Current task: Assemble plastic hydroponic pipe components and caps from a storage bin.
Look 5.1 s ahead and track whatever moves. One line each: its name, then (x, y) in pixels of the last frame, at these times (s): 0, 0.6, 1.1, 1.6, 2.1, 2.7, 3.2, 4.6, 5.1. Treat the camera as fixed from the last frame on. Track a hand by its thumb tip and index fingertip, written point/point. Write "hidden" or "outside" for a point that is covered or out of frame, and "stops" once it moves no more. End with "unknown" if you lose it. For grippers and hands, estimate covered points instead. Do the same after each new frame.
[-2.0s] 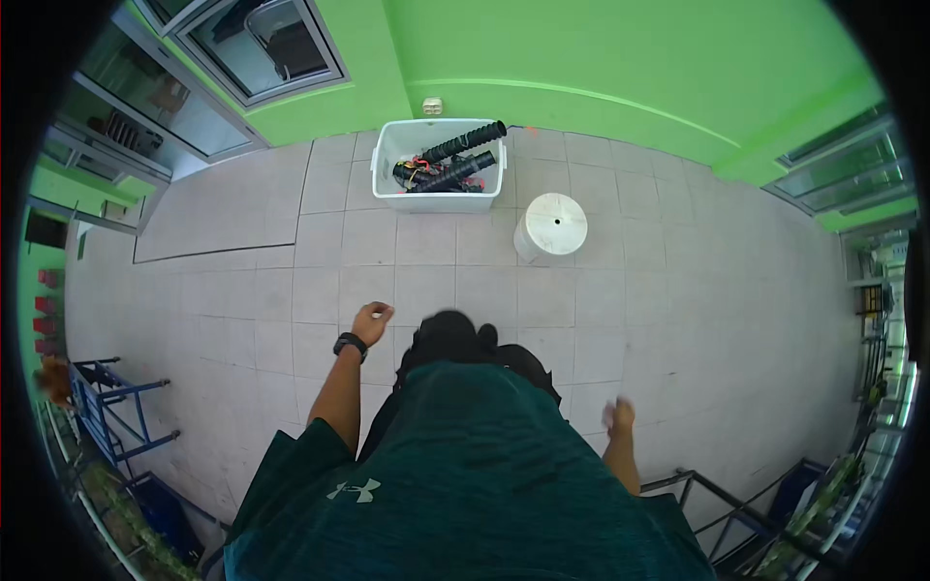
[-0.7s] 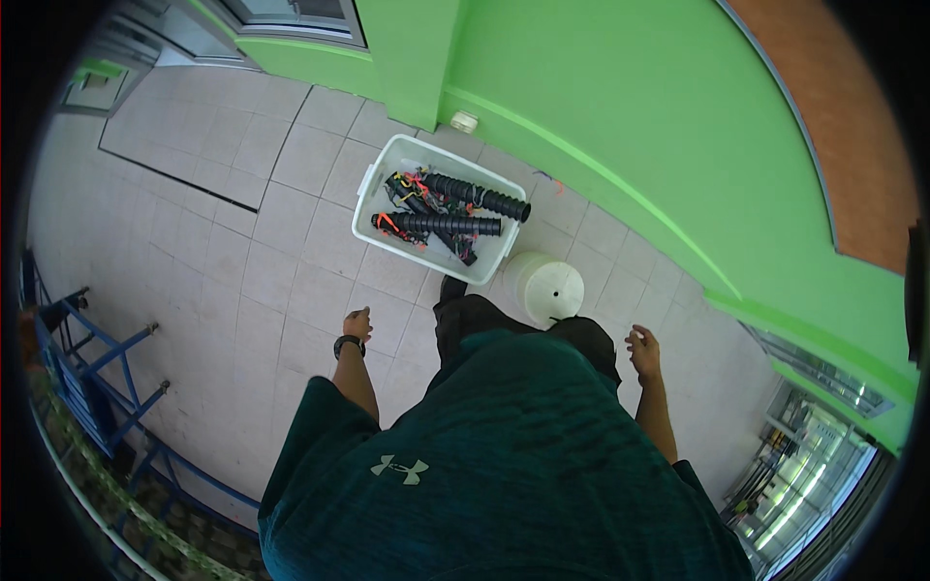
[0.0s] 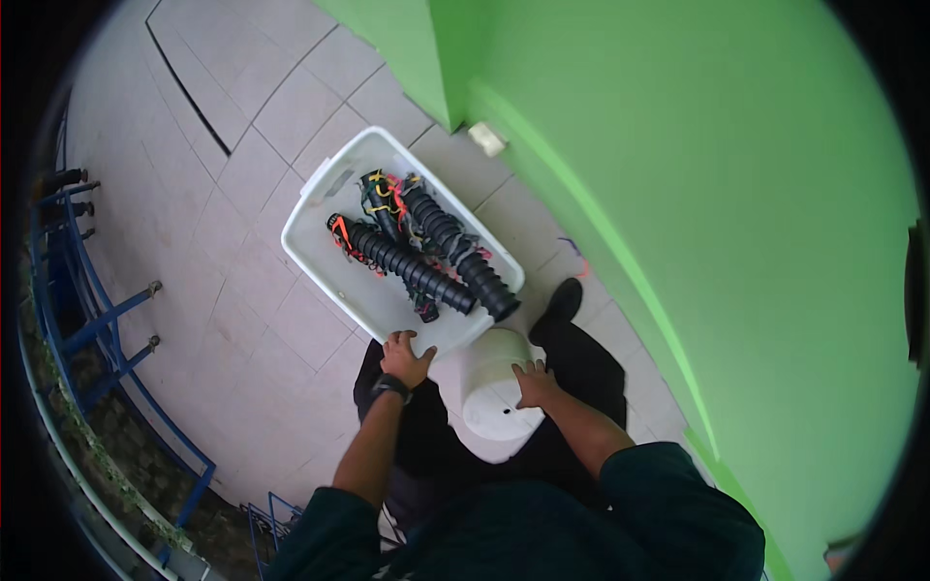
stack of black net pots: (458, 250) (458, 250) (458, 250) (456, 255) (479, 330) (373, 319) (391, 324) (506, 369) (526, 396)
black slotted net pot: hidden hidden hidden hidden (387, 374) (336, 428) (388, 458) (515, 409) (517, 439)
left hand: (419, 339)/(405, 328) (386, 275)/(380, 272) (334, 345)/(333, 337) (343, 364)/(340, 356) (371, 345)/(369, 337) (356, 449)/(378, 412) (449, 488)/(453, 445) (399, 344)/(393, 344) (518, 465)/(512, 445)
right hand: (520, 405)/(519, 364) (461, 369)/(467, 348) (457, 407)/(460, 396) (449, 342)/(453, 313) (469, 425)/(466, 417) (447, 446)/(452, 416) (475, 448)/(490, 418) (508, 413)/(503, 395) (505, 435)/(500, 418)

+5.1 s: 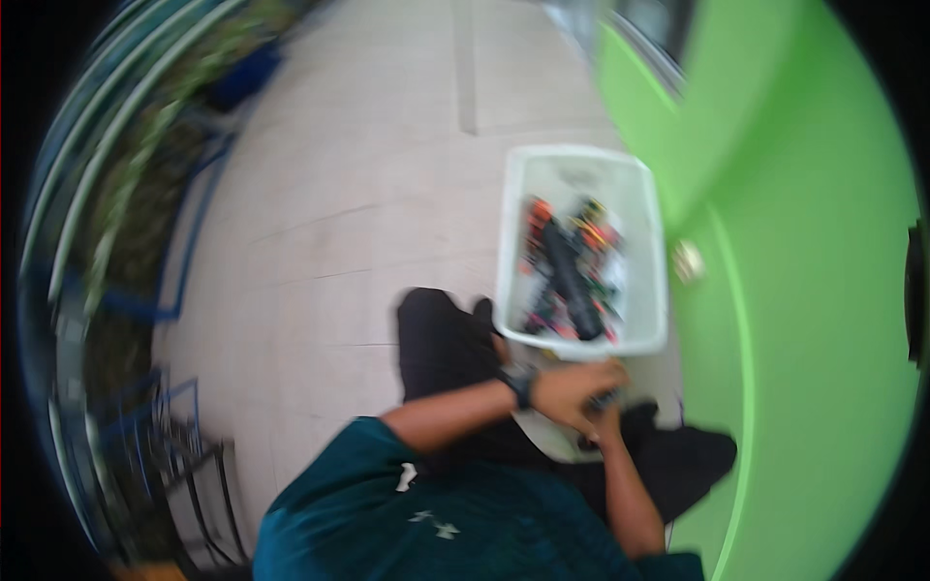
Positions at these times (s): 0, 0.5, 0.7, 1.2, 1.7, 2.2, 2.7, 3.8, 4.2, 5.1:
stack of black net pots: (602, 410) (593, 424) (576, 422) (579, 371) stops
black slotted net pot: (607, 398) (562, 460) (558, 410) (524, 463) (560, 427) (584, 255) (645, 244) (603, 284) (556, 292) (521, 294)
gray fabric wick strip: (592, 383) (592, 383) (592, 383) (592, 383) (592, 383) (618, 384) (656, 384) (673, 327) (667, 337) (650, 319)
left hand: (593, 420)/(625, 371) (562, 486)/(570, 440) (572, 429)/(550, 372) (520, 479)/(533, 441) (553, 447)/(563, 396) (587, 250)/(570, 244) (634, 232)/(643, 229) (585, 284)/(611, 268) (544, 305)/(568, 295) (515, 303)/(536, 297)
right hand: (572, 404)/(590, 376) (546, 449)/(573, 428) (539, 435)/(573, 414) (583, 411)/(622, 378) (650, 369)/(652, 363) (624, 355)/(628, 345) (686, 330)/(686, 328) (647, 296)/(653, 292) (606, 309)/(611, 301) (573, 311)/(577, 300)

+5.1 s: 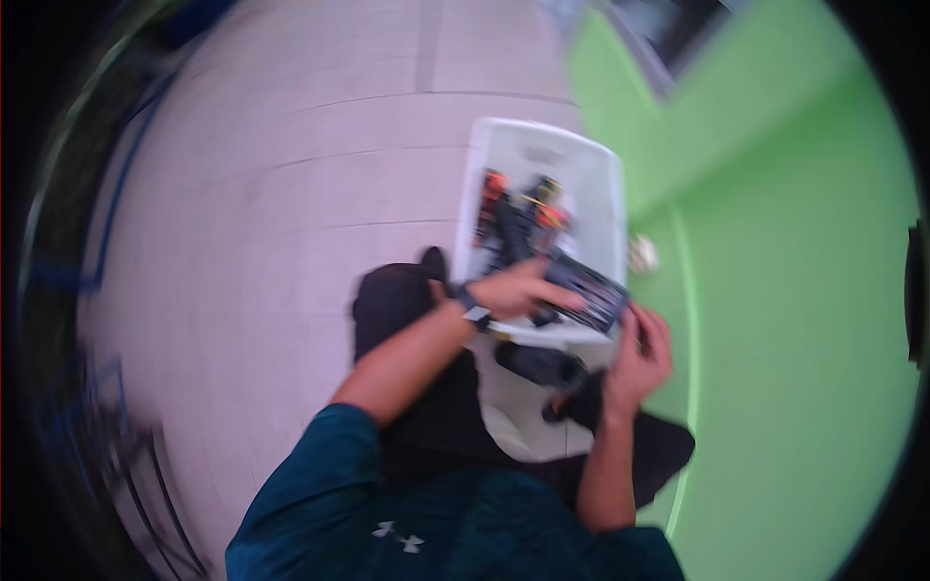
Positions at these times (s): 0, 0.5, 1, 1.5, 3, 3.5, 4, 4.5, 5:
black slotted net pot: (584, 293) (647, 309) (638, 331) (626, 322) (651, 331) (652, 324) (644, 326) (658, 328) (650, 319)
gray fabric wick strip: (634, 318) (657, 331) (647, 350) (644, 340) (647, 352) (644, 336) (635, 335) (681, 344) (677, 349)
left hand: (582, 304)/(596, 299) (638, 304)/(650, 292) (628, 333)/(643, 320) (618, 317)/(633, 303) (644, 326)/(654, 320) (647, 315)/(658, 309) (640, 329)/(652, 315) (656, 312)/(659, 314) (649, 304)/(653, 303)
right hand: (634, 320)/(639, 309) (684, 337)/(691, 324) (666, 354)/(688, 337) (668, 349)/(683, 340) (664, 357)/(691, 322) (677, 358)/(686, 346) (666, 359)/(672, 352) (740, 365)/(734, 354) (753, 353)/(747, 342)

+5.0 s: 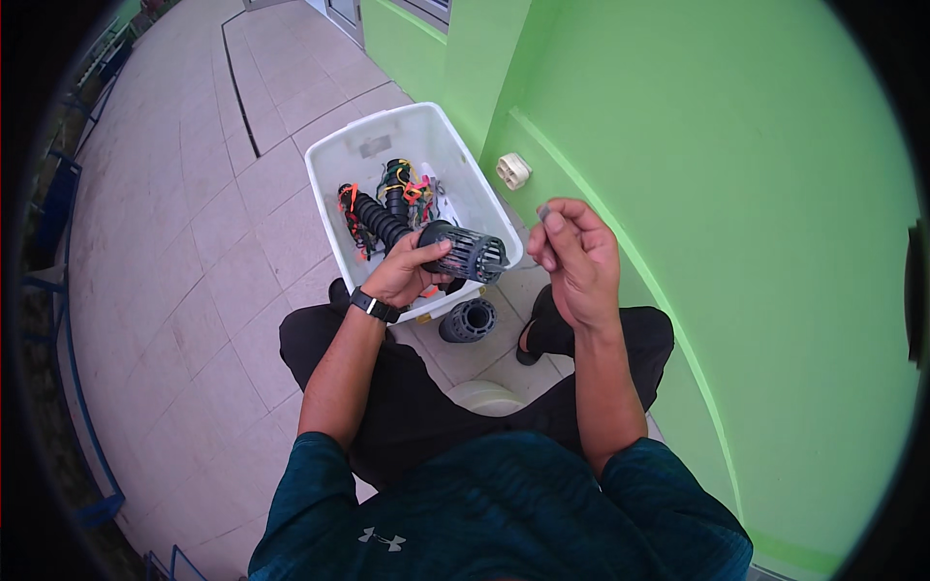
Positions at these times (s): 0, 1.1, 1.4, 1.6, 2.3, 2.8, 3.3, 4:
black slotted net pot: (462, 253) (456, 243) (462, 242) (460, 243) (512, 236) (592, 263) (741, 293) (612, 328)
gray fabric wick strip: (533, 250) (484, 244) (490, 243) (486, 243) (517, 246) (585, 281) (748, 287) (614, 328)
left hand: (446, 242)/(458, 235) (439, 235)/(449, 226) (444, 231)/(457, 223) (444, 234)/(459, 224) (478, 242)/(463, 228) (574, 282)/(567, 280) (617, 280)/(608, 254) (534, 264)/(529, 273)
right hand: (554, 217)/(542, 210) (485, 252)/(474, 251) (487, 247)/(473, 246) (489, 246)/(477, 243) (502, 270)/(516, 256) (577, 297)/(601, 280) (743, 296)/(760, 285) (608, 339)/(633, 333)

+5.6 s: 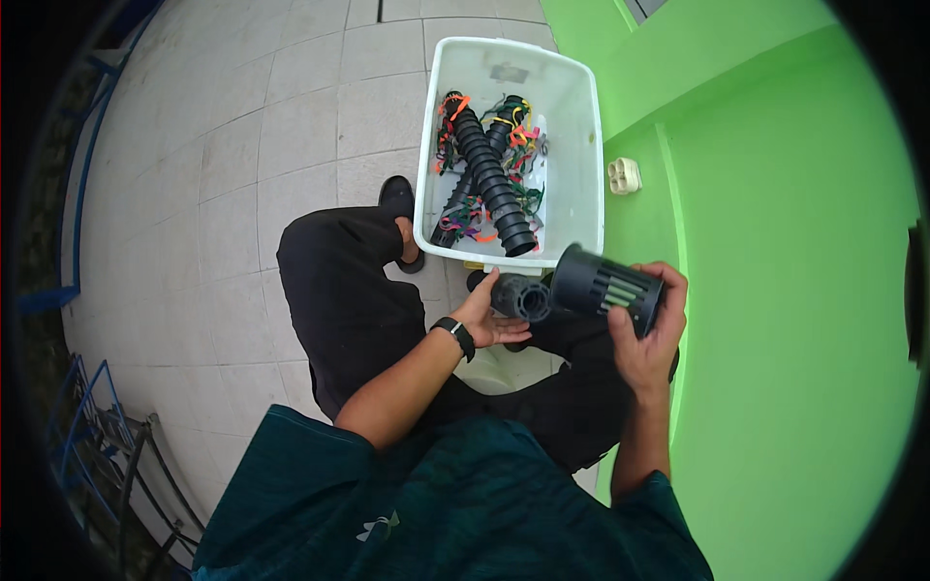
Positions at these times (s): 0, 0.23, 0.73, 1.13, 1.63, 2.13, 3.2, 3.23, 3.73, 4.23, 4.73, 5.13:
black slotted net pot: (607, 289) (548, 220) (419, 71) (436, 73) (517, 122) (514, 151) (530, 152) (531, 152) (542, 155) (547, 159) (553, 164) (558, 164)
gray fabric wick strip: hidden hidden hidden (458, 121) (649, 136) (692, 246) (644, 198) (646, 193) (641, 169) (638, 180) (647, 192) (650, 198)
left hand: (493, 264)/(520, 294) (462, 217)/(476, 235) (387, 42)/(402, 47) (408, 40)/(422, 45) (487, 81)/(518, 75) (483, 123)/(518, 111) (507, 126)/(540, 115) (508, 126)/(541, 114) (528, 142)/(549, 124) (537, 148)/(556, 130) (550, 142)/(572, 141) (559, 155)/(582, 144)
right hand: (588, 318)/(630, 270) (539, 227)/(575, 187) (468, 189)/(467, 183) (479, 136)/(474, 138) (652, 135)/(624, 128) (709, 210)/(664, 182) (640, 193)/(634, 168) (638, 189)/(636, 165) (632, 169)/(639, 163) (626, 169)/(629, 164) (635, 173)/(638, 159) (641, 171)/(641, 159)

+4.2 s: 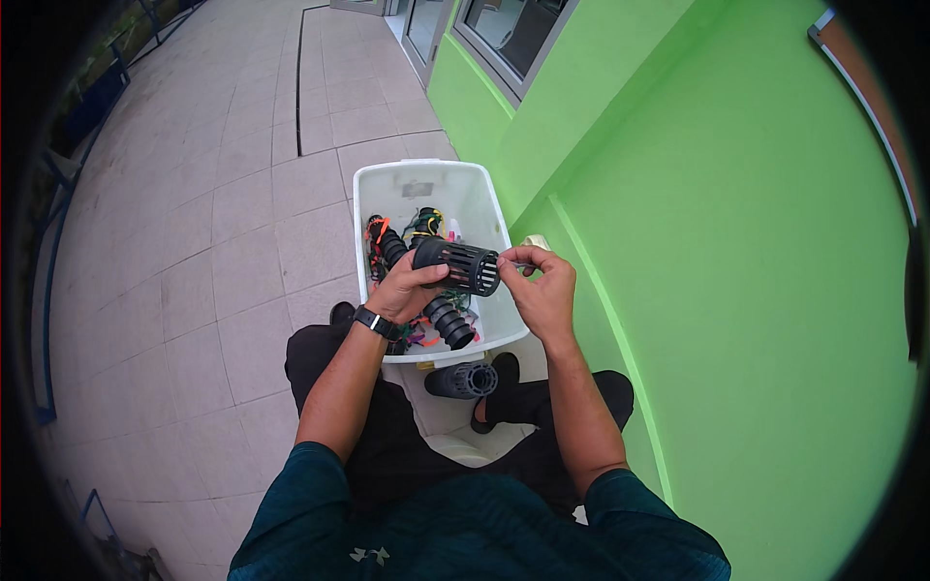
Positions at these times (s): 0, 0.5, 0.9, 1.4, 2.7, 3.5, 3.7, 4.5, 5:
black slotted net pot: (458, 267) (464, 269) (467, 267) (466, 272) (488, 282) (480, 278) (478, 278) (520, 301) (676, 345)
gray fabric wick strip: (513, 266) (523, 270) (526, 274) (509, 277) (542, 274) (513, 282) (505, 281) (545, 306) (660, 367)
left hand: (444, 266)/(454, 249) (451, 260)/(467, 253) (459, 267)/(473, 254) (458, 279)/(476, 257) (476, 264)/(490, 266) (471, 264)/(482, 262) (469, 262)/(481, 260) (504, 285)/(515, 282) (647, 365)/(646, 356)
right hand: (502, 262)/(506, 257) (511, 261)/(511, 251) (515, 258)/(514, 250) (508, 264)/(511, 253) (549, 274)/(541, 269) (512, 293)/(510, 287) (504, 291)/(505, 288) (539, 319)/(535, 315) (650, 374)/(665, 364)

